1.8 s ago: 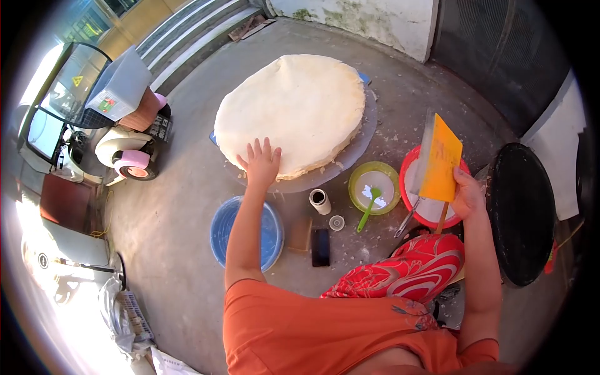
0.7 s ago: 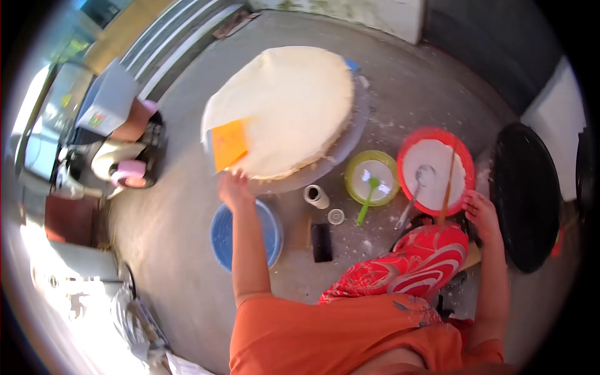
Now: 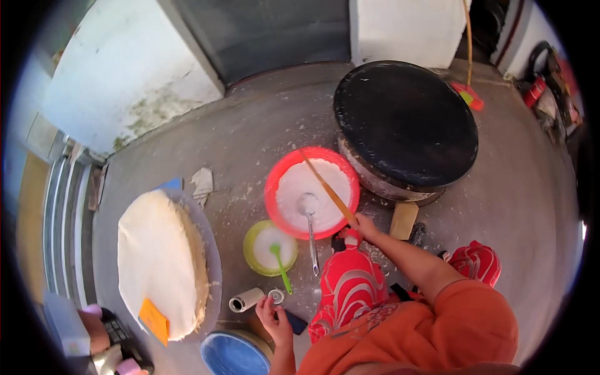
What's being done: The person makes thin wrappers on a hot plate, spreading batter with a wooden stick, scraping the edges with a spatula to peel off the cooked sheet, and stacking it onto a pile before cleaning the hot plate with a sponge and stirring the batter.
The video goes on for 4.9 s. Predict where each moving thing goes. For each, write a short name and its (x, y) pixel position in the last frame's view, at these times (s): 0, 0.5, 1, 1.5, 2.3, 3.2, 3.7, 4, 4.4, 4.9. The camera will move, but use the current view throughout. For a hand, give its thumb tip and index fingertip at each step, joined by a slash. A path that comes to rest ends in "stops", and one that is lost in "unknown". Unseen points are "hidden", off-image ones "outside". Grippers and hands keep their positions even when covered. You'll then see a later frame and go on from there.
long wooden spreading stick: (330, 190) (363, 158) (371, 198) (289, 243) (265, 237) (319, 228) (370, 204) (388, 174) (390, 157) (388, 158)
green spatula: (281, 267) (281, 267) (281, 267) (277, 259) (270, 258) (281, 252) (269, 245) (318, 207) (345, 183) (337, 219)
left hand: (279, 308)/(271, 298) (299, 292)/(296, 281) (306, 288)/(304, 279) (291, 276)/(279, 270) (275, 277)/(275, 279) (289, 270)/(291, 273) (279, 270)/(274, 268) (319, 230)/(318, 228) (352, 198)/(353, 202) (336, 228)/(334, 229)
right hand: (349, 221)/(349, 222) (386, 166)/(378, 158) (412, 226)/(408, 216) (366, 232)/(361, 222) (327, 230)/(325, 225) (397, 233)/(400, 230) (427, 237)/(429, 234) (428, 231)/(430, 230) (431, 222)/(434, 222) (431, 222)/(434, 221)

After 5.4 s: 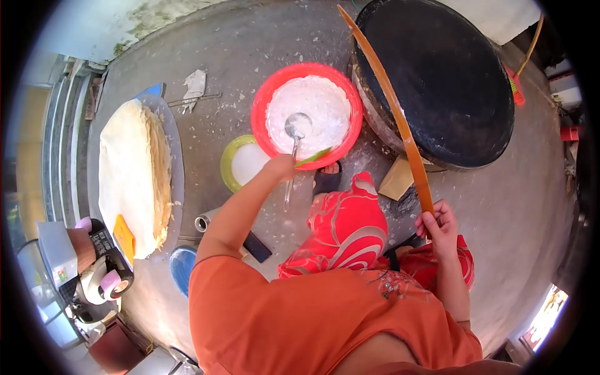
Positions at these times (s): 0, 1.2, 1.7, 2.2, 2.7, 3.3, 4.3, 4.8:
long wooden spreading stick: hidden (406, 105) (409, 108) (403, 107) (404, 107) (395, 104) (397, 105) (424, 118)
green spatula: (308, 159) (342, 117) (341, 132) (342, 125) (338, 122) (298, 110) (271, 83) (274, 143)
left hand: (292, 168)/(291, 165) (336, 135)/(336, 137) (333, 155)/(332, 154) (336, 143)/(337, 143) (333, 142)/(333, 143) (296, 113)/(301, 114) (265, 86)/(262, 87) (273, 154)/(269, 155)

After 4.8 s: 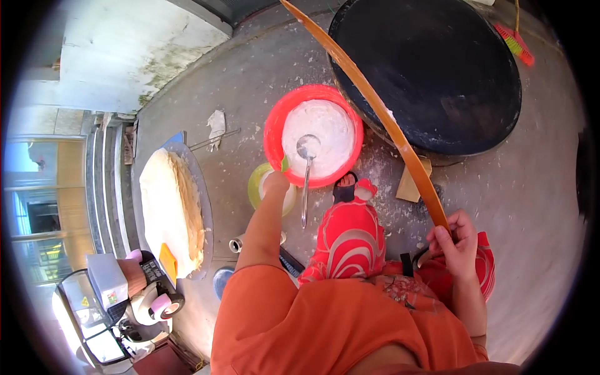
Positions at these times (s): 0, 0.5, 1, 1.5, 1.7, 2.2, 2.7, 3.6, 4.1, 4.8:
long wooden spreading stick: (386, 118) (376, 139) (372, 146) (370, 143) (370, 140) (370, 130) (362, 130) hidden hidden (357, 130)
green spatula: (283, 168) (284, 161) (305, 174) (291, 158) (316, 150) (327, 171) (309, 176) (294, 175) (298, 164) (249, 188)
left hand: (283, 178)/(282, 179) (282, 171)/(280, 172) (305, 186)/(300, 187) (295, 174)/(295, 175) (314, 168)/(317, 171) (317, 182)/(317, 184) (287, 185)/(289, 185) (272, 178)/(273, 177) (281, 171)/(281, 171) (249, 195)/(259, 197)
right hand: (439, 226)/(444, 227) (438, 237)/(443, 236) (436, 231)/(440, 232) (431, 231)/(435, 230) (427, 226)/(431, 226) (421, 215)/(424, 215) (413, 208)/(416, 208) unknown

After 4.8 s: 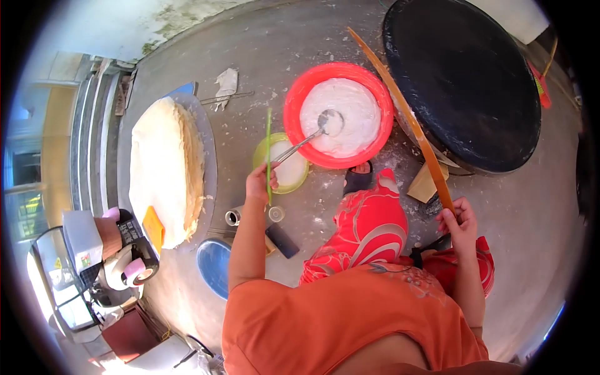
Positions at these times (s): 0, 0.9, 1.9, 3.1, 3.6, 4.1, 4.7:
long wooden spreading stick: (412, 122) (409, 126) (416, 141) (429, 128) (465, 119) (497, 119) (468, 74)
green spatula: (269, 157) (284, 183) stops
metal ladle: (300, 144) (320, 151) (315, 143) (333, 154) (294, 121) (385, 42) (401, 62)
left hand: (266, 165)/(277, 168) (316, 168)/(319, 175) (318, 161)/(314, 164) (326, 161)/(336, 164) (280, 161)/(300, 160) (394, 65)/(404, 65) (417, 79)/(419, 72)
right hand: (446, 210)/(448, 210) (444, 209)/(446, 210) (449, 221)/(451, 221) (464, 213)/(460, 218) (478, 221)/(480, 207) (511, 193)/(519, 170) (494, 131)/(493, 108)

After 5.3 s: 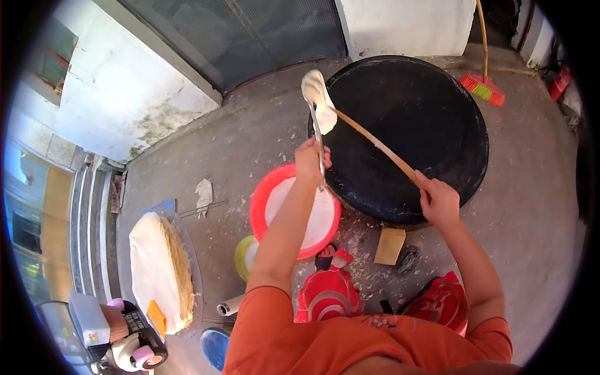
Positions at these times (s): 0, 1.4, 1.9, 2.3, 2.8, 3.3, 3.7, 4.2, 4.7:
long wooden spreading stick: (382, 148) (371, 109) (355, 115) (380, 89) (384, 99) (418, 92) (428, 96) (415, 98) (466, 116)
metal ladle: (317, 129) (287, 229) (287, 227) (289, 227) (289, 225) (290, 227) (289, 226) (287, 225) (272, 230)
left hand: (319, 143)/(324, 143) (286, 243)/(293, 234) (287, 240)/(293, 232) (288, 240)/(295, 232) (288, 238)/(296, 231) (288, 239)/(295, 231) (288, 238)/(295, 231) (286, 237)/(293, 231) (271, 244)/(277, 235)
right hand: (424, 194)/(417, 175) (397, 146)/(392, 129) (394, 148)/(388, 130) (400, 127)/(398, 111) (405, 135)/(407, 116) (430, 135)/(432, 116) (432, 136)/(439, 116) (429, 142)/(435, 120) (478, 155)/(476, 143)

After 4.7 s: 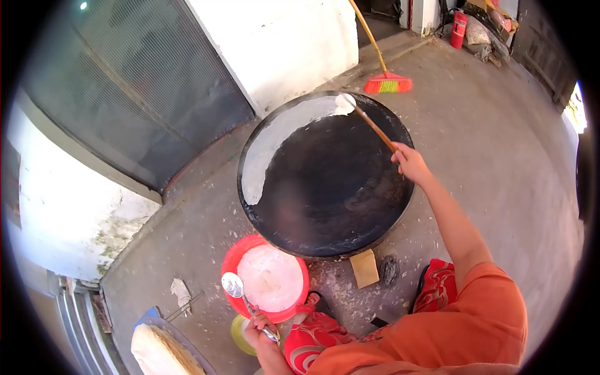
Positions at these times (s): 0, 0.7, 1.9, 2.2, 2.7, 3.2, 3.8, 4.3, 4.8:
long wooden spreading stick: (372, 126) (370, 121) (315, 167) (311, 178) (307, 189) (310, 227) (250, 231) (260, 238) (292, 252)
metal ladle: (248, 305) (263, 306) (256, 314) (255, 316) (253, 321) (252, 329) (245, 340) (239, 342) (245, 344)
left hand: (254, 316)/(255, 307) (270, 322)/(274, 309) (264, 329)/(269, 318) (262, 332)/(267, 321) (261, 334)/(266, 324) (260, 342)/(265, 332) (251, 351)/(256, 342) (246, 355)/(250, 348) (250, 356)/(253, 350)
right hand: (398, 153)/(392, 143) (388, 140)/(378, 134) (347, 176)/(341, 172) (348, 185)/(339, 181) (340, 199)/(333, 195) (350, 239)/(344, 232) (276, 263)/(272, 242) (276, 269)/(274, 247) (301, 286)/(302, 261)

